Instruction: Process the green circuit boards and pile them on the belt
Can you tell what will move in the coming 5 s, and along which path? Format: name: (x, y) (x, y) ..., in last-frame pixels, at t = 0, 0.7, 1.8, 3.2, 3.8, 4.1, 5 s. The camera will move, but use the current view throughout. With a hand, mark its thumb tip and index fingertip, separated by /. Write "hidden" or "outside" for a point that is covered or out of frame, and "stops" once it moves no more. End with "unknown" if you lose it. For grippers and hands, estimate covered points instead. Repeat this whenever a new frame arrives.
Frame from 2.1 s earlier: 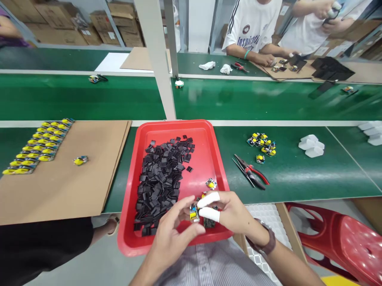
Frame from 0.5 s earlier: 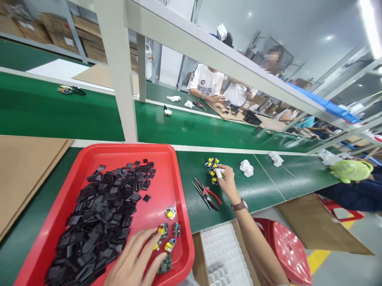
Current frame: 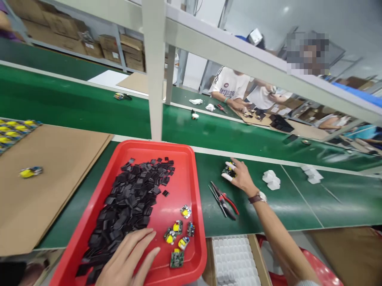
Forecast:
green circuit board with yellow transformer: (170, 237) (143, 240) (155, 235) (156, 242) (157, 246) (156, 248) (159, 246)
small black plastic piece: hidden hidden (176, 221) (161, 237) (163, 240) stops
left hand: (148, 256)/(158, 239) (136, 246)/(147, 231) (156, 243)/(161, 223) (158, 254)/(159, 234) (157, 255)/(162, 235) (154, 256)/(160, 240) (159, 257)/(162, 240)
right hand: (224, 173)/(226, 164) (169, 198)/(166, 201) (176, 226)/(175, 223) (164, 243)/(162, 242) (165, 246)/(164, 248) (165, 249)/(164, 251) (165, 247)/(165, 246)

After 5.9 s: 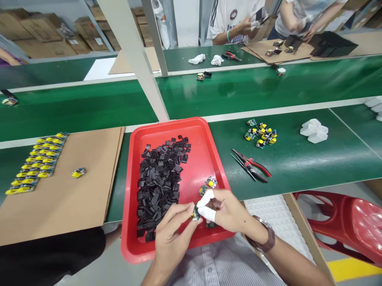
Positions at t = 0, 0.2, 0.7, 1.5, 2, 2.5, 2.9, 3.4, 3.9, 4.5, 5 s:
green circuit board with yellow transformer: (196, 213) (196, 214) (192, 212) (186, 215) (190, 212) (191, 214) (193, 216) (187, 213) (190, 207) (251, 133) hidden
left hand: (196, 220)/(197, 209) (196, 220)/(198, 208) (191, 219)/(192, 207) (186, 219)/(185, 207) (195, 216)/(192, 200) (195, 219)/(193, 204) (196, 220)/(192, 207) (187, 217)/(184, 204) (190, 212)/(189, 199) (202, 218)/(199, 203) (214, 226)/(212, 216)
right hand: (201, 214)/(199, 216) (199, 215)/(196, 215) (199, 219)/(193, 208) (194, 219)/(186, 211) (196, 210)/(193, 205) (195, 211)/(196, 209) (194, 212)/(197, 214) (193, 222)/(186, 209) (196, 210)/(191, 202) (248, 134)/(247, 130) (246, 143)/(243, 130)

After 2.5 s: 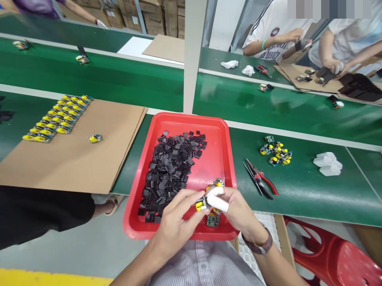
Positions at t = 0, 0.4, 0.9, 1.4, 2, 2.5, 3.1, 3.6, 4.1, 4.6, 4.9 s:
green circuit board with yellow transformer: (202, 204) (203, 207) (197, 202) (201, 198) (268, 146) hidden hidden hidden hidden hidden hidden
green circuit board with yellow transformer: (213, 220) (213, 220) (213, 220) (213, 220) (213, 220) (213, 220) (197, 214) (182, 199) (200, 214) (202, 198) (201, 200)
small black plastic piece: hidden hidden hidden hidden hidden hidden hidden (188, 170) (198, 182) (210, 198) (207, 198)
left hand: (203, 210)/(207, 195) (204, 212)/(207, 198) (195, 207)/(198, 193) (198, 202)/(203, 189) (204, 213)/(205, 198) (214, 224)/(214, 213) (191, 218)/(196, 221) (182, 203)/(187, 188) (199, 218)/(199, 183) (203, 207)/(200, 188) (196, 201)/(202, 191)
right hand: (207, 202)/(206, 201) (206, 202)/(205, 206) (201, 212)/(198, 198) (206, 202)/(203, 193) (265, 146)/(264, 143) (263, 154)/(263, 141) (189, 166)/(187, 165) (191, 174)/(186, 169) (211, 193)/(203, 185) (214, 201)/(213, 199) (210, 203)/(210, 199)

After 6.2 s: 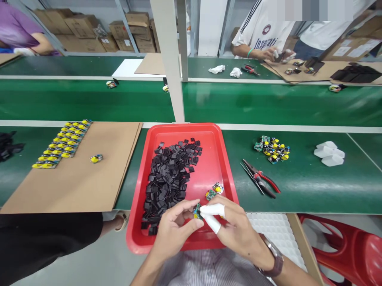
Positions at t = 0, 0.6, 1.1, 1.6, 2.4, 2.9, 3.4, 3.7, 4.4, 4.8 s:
green circuit board with yellow transformer: (198, 212) (202, 214) (200, 212) (196, 212) (203, 206) (274, 142) hidden hidden hidden hidden
green circuit board with yellow transformer: (211, 195) (211, 195) (211, 195) (211, 195) (211, 195) (211, 195) (208, 198) (196, 212) (176, 206) (187, 208)
small black plastic piece: (201, 211) (206, 205) (202, 206) (198, 206) (203, 204) hidden hidden hidden hidden hidden
small black plastic piece: hidden hidden hidden hidden hidden hidden hidden hidden (192, 180) (201, 204)
left hand: (203, 223)/(200, 204) (202, 220)/(201, 204) (197, 217)/(200, 204) (193, 218)/(198, 205) (200, 212)/(204, 199) (197, 216)/(207, 208) (207, 206)/(215, 200) (195, 218)/(202, 206) (178, 213)/(175, 197) (190, 213)/(189, 201)
right hand: (207, 217)/(198, 214) (209, 211)/(205, 202) (205, 218)/(202, 204) (201, 221)/(197, 207) (205, 217)/(204, 203) (271, 140)/(271, 135) (219, 177)/(212, 170) (194, 171)/(192, 173) (193, 182)/(190, 181) (203, 206)/(200, 204)

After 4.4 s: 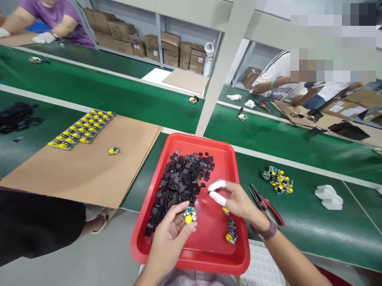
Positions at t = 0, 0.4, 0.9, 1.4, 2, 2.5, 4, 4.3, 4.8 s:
green circuit board with yellow transformer: (190, 215) (207, 218) (221, 219) (221, 222) (224, 227) (224, 225) hidden hidden hidden
green circuit board with yellow transformer: (231, 237) hidden hidden hidden hidden hidden (222, 229) (208, 225) (199, 221)
small black plastic piece: (209, 191) (221, 218) (222, 217) (218, 224) (218, 226) (218, 223) hidden hidden hidden
left hand: (194, 223)/(190, 206) (207, 226)/(206, 213) (210, 222)/(208, 207) (219, 234)/(218, 217) (213, 234)/(226, 220) (213, 233)/(222, 218) (222, 243)/(226, 246) (206, 229)/(206, 232) (197, 222)/(197, 220)
right hand: (210, 195)/(207, 193) (221, 221)/(221, 218) (223, 223)/(223, 216) (220, 228)/(220, 225) (220, 228)/(220, 232) (221, 234)/(220, 223) (205, 185)/(202, 187) (208, 187)/(205, 189) (207, 183)/(200, 185)

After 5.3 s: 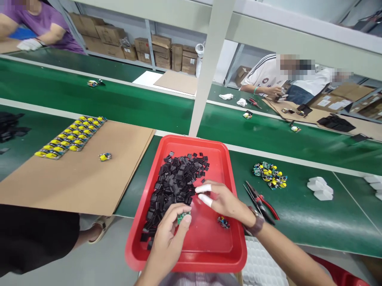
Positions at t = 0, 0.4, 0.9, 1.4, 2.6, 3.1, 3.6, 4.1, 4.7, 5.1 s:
green circuit board with yellow transformer: (183, 218) (194, 227) (200, 223) (205, 220) (208, 222) (209, 224) (213, 229) (216, 229) (217, 233) (216, 229)
small black plastic piece: (196, 193) (208, 216) (213, 223) (221, 221) (213, 221) (212, 221) (215, 225) stops
left hand: (188, 217)/(192, 210) (201, 223)/(207, 224) (206, 228)/(214, 229) (206, 227)/(208, 208) (206, 232)/(210, 214) (207, 234)/(212, 221) (212, 237)/(217, 224) (215, 236)/(223, 221) stops
right hand: (202, 196)/(196, 194) (208, 224)/(209, 216) (215, 231)/(212, 223) (223, 221)/(223, 216) (216, 228)/(216, 227) (215, 228)/(215, 227) (215, 232)/(215, 230) (220, 231)/(218, 226) (219, 229)/(218, 227) (218, 229)/(216, 225)

